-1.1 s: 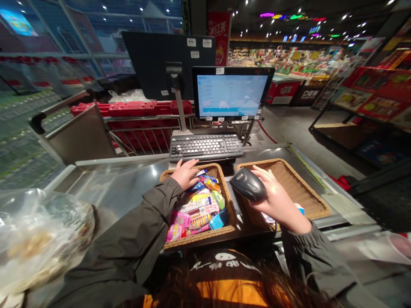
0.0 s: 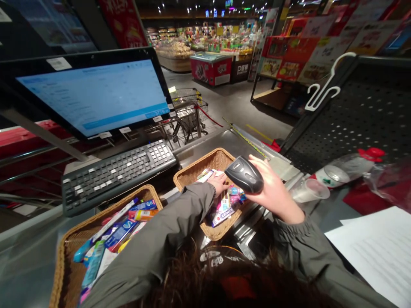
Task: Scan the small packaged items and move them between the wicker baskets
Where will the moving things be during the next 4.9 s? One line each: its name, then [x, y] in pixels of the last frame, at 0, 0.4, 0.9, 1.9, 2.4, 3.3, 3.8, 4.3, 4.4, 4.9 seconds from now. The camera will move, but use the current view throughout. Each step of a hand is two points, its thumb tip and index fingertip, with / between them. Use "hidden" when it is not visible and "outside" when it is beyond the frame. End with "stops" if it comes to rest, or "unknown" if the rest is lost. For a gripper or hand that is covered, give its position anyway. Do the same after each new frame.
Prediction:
black handheld barcode scanner: [245, 175] [243, 169] [243, 168] [146, 205] [131, 221] [138, 225] [133, 237] [119, 251] [114, 256] [124, 244]
white and yellow toothbrush pack: hidden hidden [220, 173] [98, 178] [85, 187] [89, 199] [91, 226] [83, 252] [80, 257] [75, 268]
right hand: [243, 189]/[242, 166] [242, 183]/[240, 162] [239, 183]/[240, 161] [161, 221]/[138, 201] [148, 237]/[122, 220] [152, 241]/[130, 224] [145, 253]/[127, 237] [131, 270]/[113, 251] [125, 275]/[107, 257] [131, 264]/[119, 244]

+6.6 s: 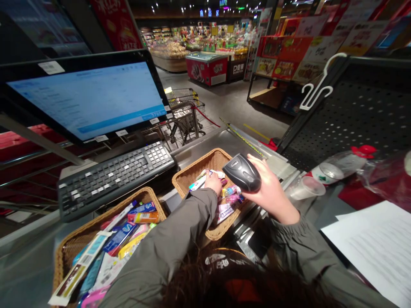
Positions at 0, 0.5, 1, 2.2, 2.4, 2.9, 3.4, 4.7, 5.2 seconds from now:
black handheld barcode scanner: [242, 173] [239, 173] [170, 216] [145, 246] [143, 247] [140, 252] [140, 252] [239, 178] [242, 176]
pink toothbrush pack: hidden [201, 160] [119, 177] [92, 211] [88, 220] [113, 243] [118, 255] stops
right hand: [239, 187]/[240, 163] [236, 189]/[238, 162] [175, 233]/[161, 209] [161, 260]/[137, 243] [156, 264]/[134, 246] [152, 271]/[135, 254] [151, 272]/[135, 253] [237, 194]/[237, 171] [240, 191]/[240, 170]

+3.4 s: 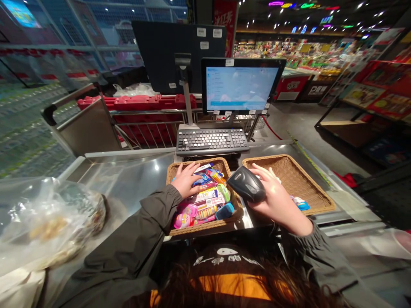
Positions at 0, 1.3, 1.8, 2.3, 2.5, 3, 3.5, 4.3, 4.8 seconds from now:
black handheld barcode scanner: [246, 184] [331, 177] [334, 177] [337, 180] [345, 181] [321, 169] [298, 168] [279, 172] [270, 175]
white toothbrush pack with purple ends: hidden [280, 169] [280, 169] [280, 169] [286, 171] [282, 141] [257, 138] [241, 134] [228, 143]
right hand: [250, 198]/[243, 182] [323, 189]/[330, 171] [326, 188]/[333, 171] [330, 192]/[338, 174] [334, 192]/[345, 173] [312, 181]/[321, 159] [295, 180]/[298, 161] [280, 185]/[278, 164] [272, 190]/[269, 169]

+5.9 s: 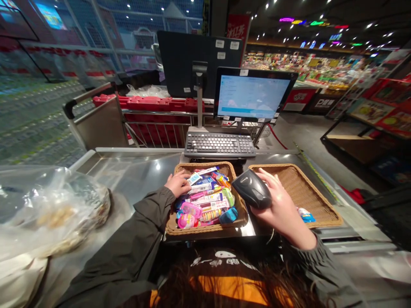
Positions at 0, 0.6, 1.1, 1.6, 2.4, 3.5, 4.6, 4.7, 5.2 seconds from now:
black handheld barcode scanner: [251, 189] [300, 189] [339, 193] [335, 183] [343, 185] [309, 179] [288, 186] [287, 186] [272, 186]
white toothbrush pack with purple ends: hidden hidden hidden [261, 182] [267, 182] [263, 142] [250, 145] [246, 148] [222, 181]
left hand: [191, 188]/[189, 191] [230, 184]/[231, 179] [275, 200]/[271, 194] [274, 196]/[273, 191] [281, 199]/[283, 198] [250, 145]/[249, 141] [236, 150]/[234, 147] [232, 152]/[230, 150] [212, 184]/[213, 181]
right hand: [252, 204]/[249, 187] [292, 202]/[299, 182] [326, 203]/[339, 184] [327, 192]/[335, 175] [333, 195]/[343, 177] [303, 190]/[309, 168] [288, 198]/[288, 176] [285, 199]/[285, 178] [273, 199]/[269, 181]

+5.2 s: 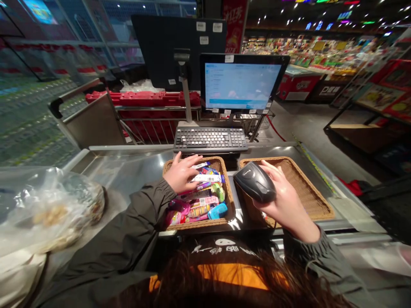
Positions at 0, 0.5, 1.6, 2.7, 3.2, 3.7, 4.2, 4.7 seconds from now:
black handheld barcode scanner: [254, 182] [239, 189] [324, 183] [322, 179] [317, 174] [303, 166] [265, 176] [254, 177]
white toothbrush pack with purple ends: [205, 178] [201, 201] hidden hidden hidden [200, 205] stops
white toothbrush pack with purple ends: hidden hidden hidden [270, 170] [263, 162] [263, 136] [239, 135] [224, 142]
left hand: [197, 181]/[198, 177] [193, 203]/[197, 200] [259, 183]/[260, 178] [263, 170]/[265, 169] [253, 152]/[253, 156] [242, 130]/[241, 136] [217, 131]/[219, 137] [205, 138]/[207, 144]
right hand: [255, 196]/[251, 177] [243, 204]/[235, 187] [314, 192]/[327, 172] [315, 188]/[324, 170] [308, 184]/[317, 165] [297, 179]/[302, 157] [268, 189]/[262, 167] [256, 190]/[251, 171]

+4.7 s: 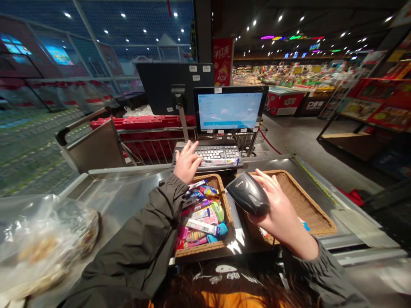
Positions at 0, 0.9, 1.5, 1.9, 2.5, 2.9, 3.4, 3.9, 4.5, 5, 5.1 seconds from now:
black handheld barcode scanner: [248, 194] [239, 197] [295, 192] [325, 196] [331, 190] [332, 187] [333, 190] [334, 193] [318, 198] [268, 198] [265, 199]
white toothbrush pack with purple ends: [218, 162] [188, 200] [188, 200] [188, 200] [188, 200] [188, 200] [188, 200] [188, 200] hidden hidden hidden
cartoon-shaped children's toothbrush pack: hidden hidden hidden [275, 196] [275, 196] [275, 196] [275, 196] [278, 199] [270, 159] [229, 155] [225, 156]
left hand: [200, 159]/[203, 164] [176, 192]/[175, 196] [230, 194]/[229, 189] [265, 195]/[259, 190] [265, 203]/[262, 191] [267, 199]/[271, 190] [271, 196]/[275, 198] [273, 200]/[276, 200] [259, 163]/[261, 158] [220, 162]/[222, 156] [215, 164]/[218, 157]
right hand: [251, 208]/[244, 189] [243, 213]/[237, 194] [289, 204]/[293, 183] [316, 207]/[325, 188] [324, 200]/[332, 182] [324, 198]/[334, 178] [326, 201]/[334, 181] [326, 203]/[335, 183] [309, 208]/[318, 186] [270, 214]/[267, 190] [267, 215]/[264, 192]

